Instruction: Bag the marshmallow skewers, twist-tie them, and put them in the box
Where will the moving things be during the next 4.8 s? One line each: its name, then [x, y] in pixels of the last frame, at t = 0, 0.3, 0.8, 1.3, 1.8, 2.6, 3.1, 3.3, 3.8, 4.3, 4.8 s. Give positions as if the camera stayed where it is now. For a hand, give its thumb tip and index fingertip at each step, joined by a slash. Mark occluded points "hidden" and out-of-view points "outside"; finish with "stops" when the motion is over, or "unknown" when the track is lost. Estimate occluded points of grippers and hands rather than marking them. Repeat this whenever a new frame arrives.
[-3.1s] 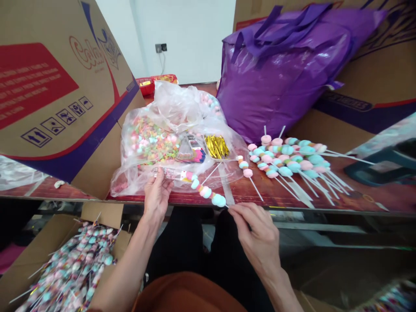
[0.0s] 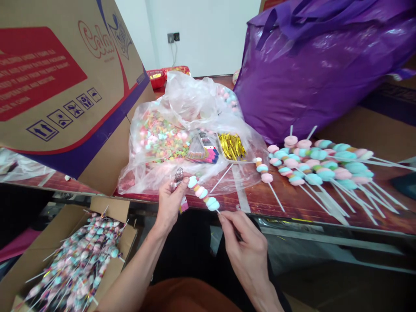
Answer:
marshmallow skewer with blue ends: [205, 197] [202, 195] [192, 192] [232, 179] [236, 182] [236, 182] [235, 180] [226, 185] [208, 192] [202, 194] [199, 197]
clear printed candy wrapper: [181, 190] [180, 189] [177, 190] [171, 182] [187, 190] [196, 193] [175, 178] [173, 177] [171, 179] stops
single blue marshmallow: [192, 182] [191, 180] [187, 179] [220, 170] [223, 174] [223, 174] [222, 170] [212, 174] [194, 184] [189, 186] [190, 190]
left hand: [190, 179]/[190, 177] [190, 182]/[190, 177] [186, 181]/[187, 178] [169, 166]/[178, 165] [187, 182]/[191, 181] [188, 185]/[184, 189] [167, 172]/[167, 179] [164, 170]/[165, 178] [161, 170]/[161, 179] stops
right hand: [223, 217]/[216, 219] [219, 217]/[212, 219] [206, 211]/[201, 217] [249, 194]/[245, 194] [198, 198]/[197, 202] [226, 190]/[225, 208] [251, 192]/[246, 194] [245, 201]/[241, 203] [233, 206]/[226, 204] [227, 208]/[222, 207] [218, 210]/[216, 213]

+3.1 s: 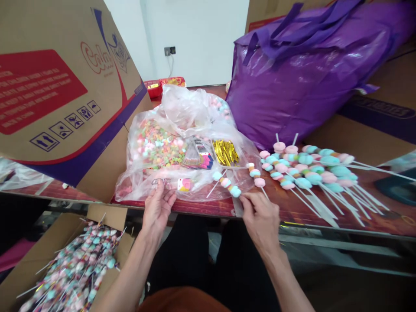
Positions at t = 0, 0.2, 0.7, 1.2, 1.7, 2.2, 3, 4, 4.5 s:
marshmallow skewer with blue ends: [229, 185] [219, 191] [202, 198] [197, 199] [194, 203] [190, 200] [180, 198] [174, 190] [171, 187]
single blue marshmallow: [217, 176] [206, 180] [189, 190] [185, 192] [185, 196] hidden hidden hidden hidden
left hand: [164, 178]/[164, 185] [161, 177]/[162, 185] [158, 177]/[159, 185] [155, 176]/[158, 184] [156, 176]/[158, 185] [175, 179]/[176, 182] [173, 180]/[177, 183] [173, 176]/[176, 179] [174, 180]/[178, 184]
right hand: [244, 197]/[240, 199] [238, 206]/[234, 208] [226, 211]/[220, 209] [220, 213]/[216, 212] [213, 215]/[210, 218] [210, 214]/[205, 214] [191, 209]/[189, 217] [185, 204]/[184, 210] [183, 207]/[181, 216]

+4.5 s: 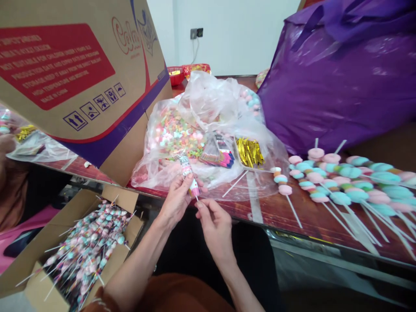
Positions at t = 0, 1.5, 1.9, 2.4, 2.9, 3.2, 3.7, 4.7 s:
marshmallow skewer with blue ends: [190, 180] [202, 181] [193, 169] [192, 163] [197, 162] [200, 164] [223, 177] [229, 183]
clear printed candy wrapper: [188, 176] [202, 181] [193, 169] [192, 163] [197, 162] [200, 164] [223, 177] [229, 183]
gold twist tie: hidden hidden hidden hidden [261, 146] [221, 178] [214, 201] [215, 202]
left hand: [195, 173]/[197, 178] [215, 199]/[217, 196] [200, 183]/[204, 181] [194, 175]/[192, 181] [199, 175]/[194, 179] [201, 181]/[191, 179] [224, 202]/[212, 193] [218, 198]/[216, 201]
right hand: [200, 202]/[196, 210] [210, 206]/[205, 213] [209, 195]/[208, 210] [254, 150]/[251, 150] [263, 146]/[255, 145] [223, 175]/[226, 172] [225, 199]/[225, 200] [221, 203]/[221, 209]

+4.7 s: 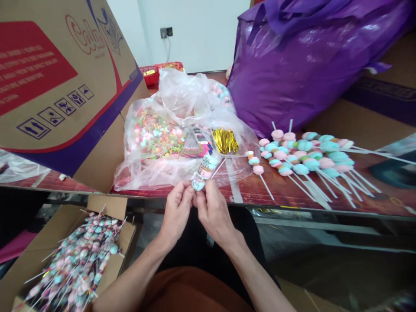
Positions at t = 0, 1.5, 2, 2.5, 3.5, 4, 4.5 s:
gold twist tie: [195, 191] [212, 196] hidden hidden hidden hidden hidden
clear printed candy wrapper: hidden hidden [205, 139] [201, 141] [191, 189] [203, 178] [186, 170]
left hand: [196, 187]/[196, 190] [209, 189]/[211, 199] [213, 137]/[210, 138] [206, 141]/[201, 148] [199, 182]/[194, 184] [202, 170]/[193, 177] [181, 161]/[180, 169]
right hand: [201, 191]/[202, 196] [215, 200]/[204, 196] unknown

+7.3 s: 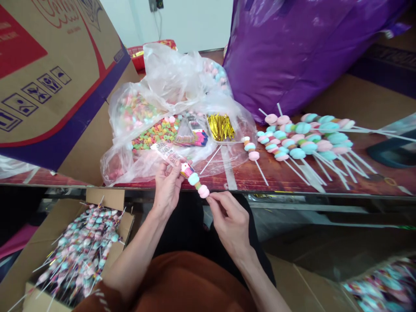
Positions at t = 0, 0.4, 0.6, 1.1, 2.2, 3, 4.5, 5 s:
clear printed candy wrapper: [172, 158] [176, 159] [178, 156] [178, 156] [179, 157] [187, 164] [180, 149] [184, 149]
marshmallow skewer with pink ends: [194, 179] [192, 179] [194, 179] [197, 174] [197, 177] [188, 167] [180, 150] [184, 151]
left hand: [183, 162]/[177, 160] [187, 163]/[185, 164] [190, 165]/[189, 165] [194, 166]/[194, 166] [187, 155]/[188, 159] [198, 167]/[201, 171] [184, 165]/[184, 169] [185, 165]/[186, 171]
right hand: [212, 197]/[206, 198] [205, 195]/[203, 201] [208, 195]/[203, 199] [212, 193]/[204, 189] [210, 191]/[207, 198] [199, 182]/[201, 193] [219, 131]/[218, 132] [229, 129]/[224, 131]

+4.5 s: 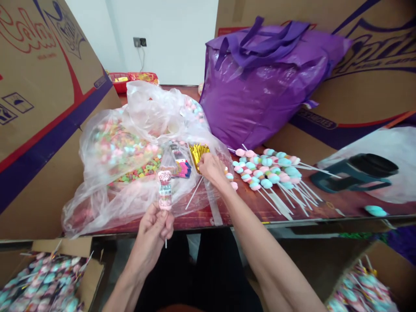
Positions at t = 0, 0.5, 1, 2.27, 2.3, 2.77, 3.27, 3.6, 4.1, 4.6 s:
clear printed candy wrapper: [165, 188] [170, 189] [169, 185] [191, 202] [191, 201] [183, 193] [186, 191] [193, 270] [242, 209] hidden
marshmallow skewer with pink ends: [165, 190] [170, 192] [169, 187] [191, 203] [191, 202] [182, 195] [185, 195] [193, 267] [242, 209] hidden
gold twist tie: hidden hidden [210, 168] [184, 233] [184, 233] [181, 224] [180, 222] [204, 222] [253, 244] hidden
left hand: [170, 209]/[169, 212] [171, 210]/[172, 214] [169, 209]/[161, 208] [187, 233]/[181, 233] [187, 231]/[182, 232] [181, 220]/[176, 218] [184, 226]/[177, 221] [178, 219]/[192, 229] [212, 203]/[211, 207] [181, 158]/[179, 160]
right hand: [201, 163]/[200, 164] [211, 162]/[206, 162] [215, 162]/[210, 161] [188, 227]/[188, 235] [188, 227]/[188, 234] [188, 220]/[184, 227] [186, 227]/[178, 233] [207, 227]/[200, 236] [245, 246]/[235, 247] unknown

